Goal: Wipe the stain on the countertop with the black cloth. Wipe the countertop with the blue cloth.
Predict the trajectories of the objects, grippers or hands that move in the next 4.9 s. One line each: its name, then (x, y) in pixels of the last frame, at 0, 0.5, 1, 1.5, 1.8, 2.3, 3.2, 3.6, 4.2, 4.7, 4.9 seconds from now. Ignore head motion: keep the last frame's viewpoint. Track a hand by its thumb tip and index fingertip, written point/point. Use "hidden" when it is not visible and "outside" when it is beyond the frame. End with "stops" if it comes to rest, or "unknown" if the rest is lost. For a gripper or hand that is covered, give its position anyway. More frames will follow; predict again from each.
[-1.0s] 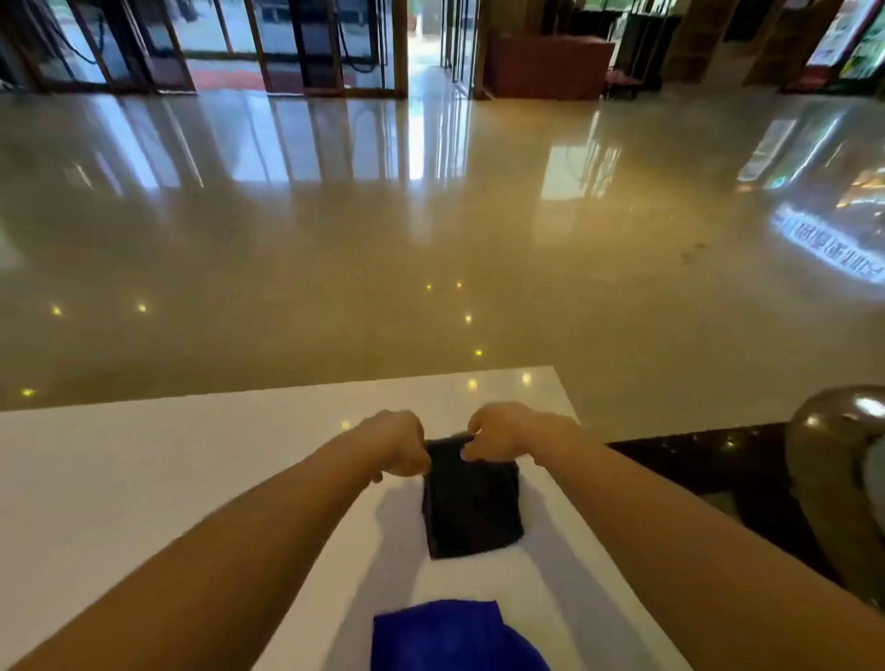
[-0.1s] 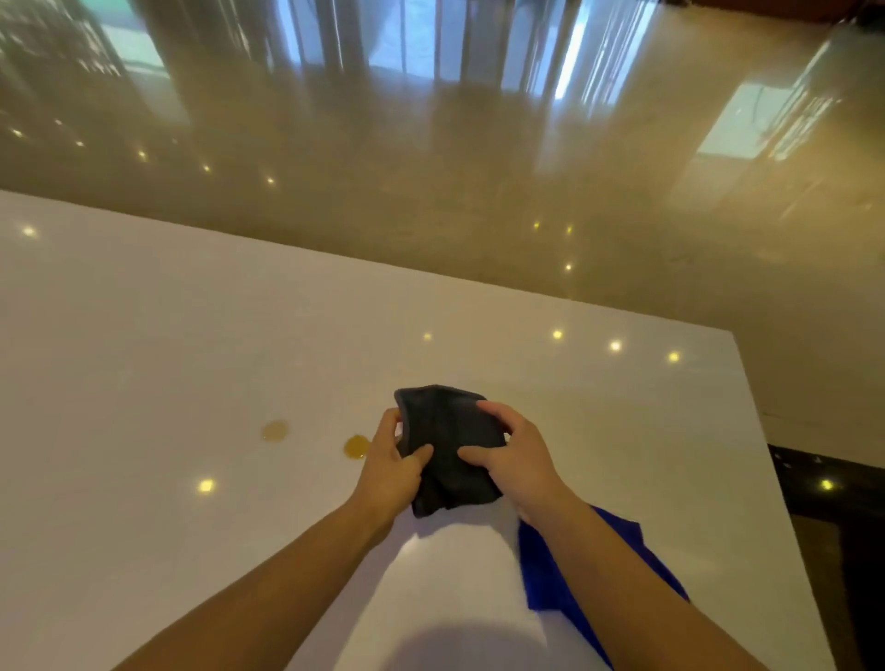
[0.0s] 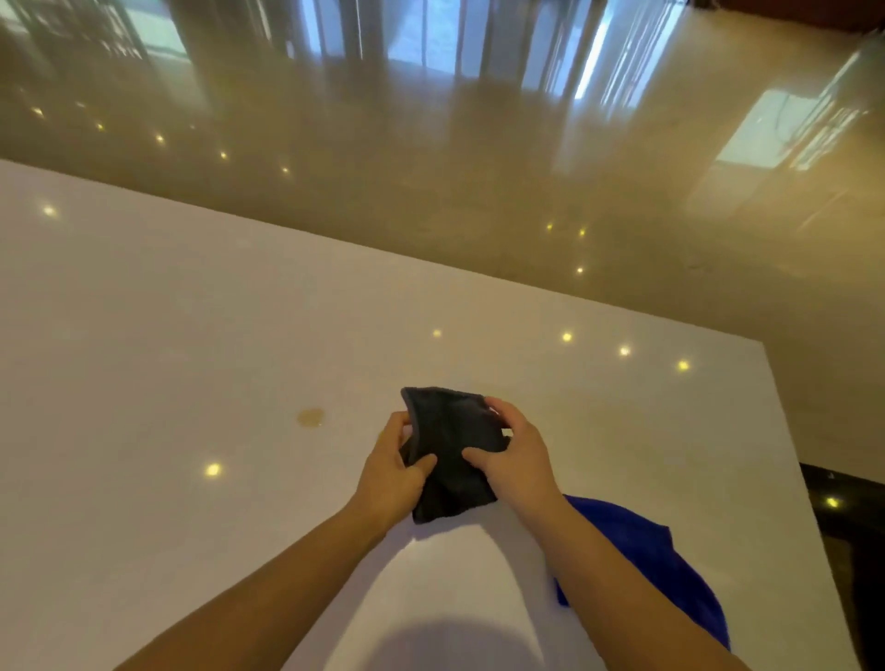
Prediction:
black cloth: (451, 454) (429, 414) (365, 561) (347, 345) (353, 523) (380, 396) (405, 558) (639, 413) (657, 429) stops
blue cloth: (644, 570) (644, 570) (644, 570) (644, 570) (644, 570) (644, 570) (644, 570) (644, 570) (605, 584) (409, 488) (415, 437)
left hand: (433, 458)/(429, 425) (260, 464)/(218, 431) (265, 466)/(226, 435) (262, 466)/(224, 436) (257, 468)/(225, 436) (256, 465)/(223, 432) (388, 523)/(382, 513) (631, 383)/(613, 375) (593, 556)/(582, 533) (291, 428)/(251, 411) (267, 452)/(227, 423)
right hand: (465, 450)/(480, 400) (371, 416)/(395, 373) (291, 574)/(325, 501) (291, 348)/(316, 315) (286, 535)/(304, 468) (325, 404)/(347, 365) (437, 562)/(432, 531) (704, 419)/(705, 397) (630, 567)/(625, 558) (383, 493)/(394, 441) (365, 453)/(368, 410)

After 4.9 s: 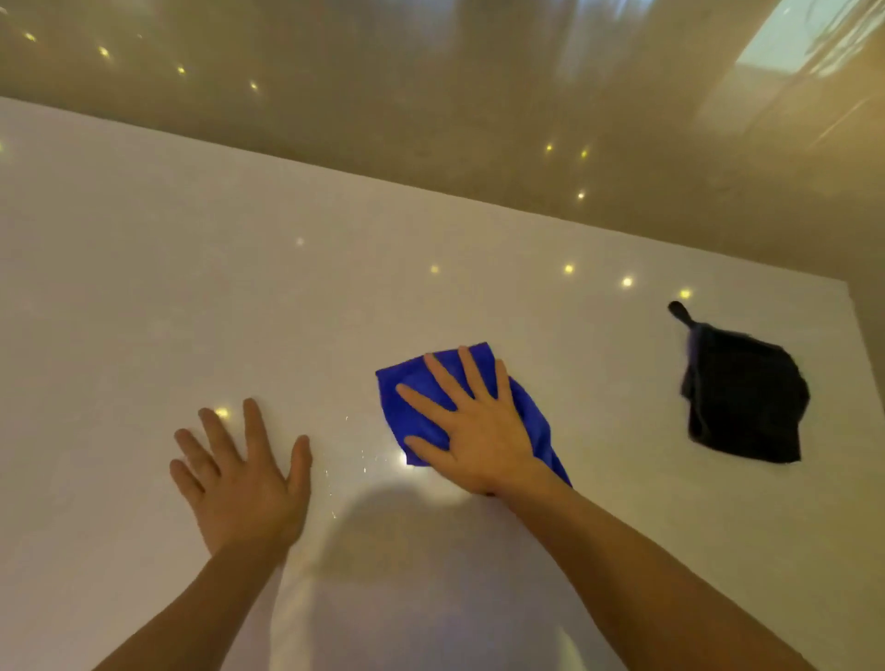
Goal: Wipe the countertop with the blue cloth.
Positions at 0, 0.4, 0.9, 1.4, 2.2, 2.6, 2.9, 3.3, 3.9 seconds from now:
blue cloth: (467, 415) (376, 606) (481, 270) (380, 436) (407, 596) (414, 337) outside outside (730, 559)
left hand: (300, 443)/(247, 409) (300, 441)/(247, 407) (299, 439)/(248, 406) (282, 447)/(246, 408) (288, 447)/(249, 410) (282, 444)/(241, 408) (276, 460)/(244, 423) outside (736, 552)/(702, 516)
right hand: (414, 437)/(410, 385) (320, 574)/(345, 523) (436, 258)/(448, 229) (332, 480)/(309, 433) (340, 636)/(340, 546) (361, 340)/(375, 298) outside/(293, 668) outside/(428, 657) (797, 573)/(793, 540)

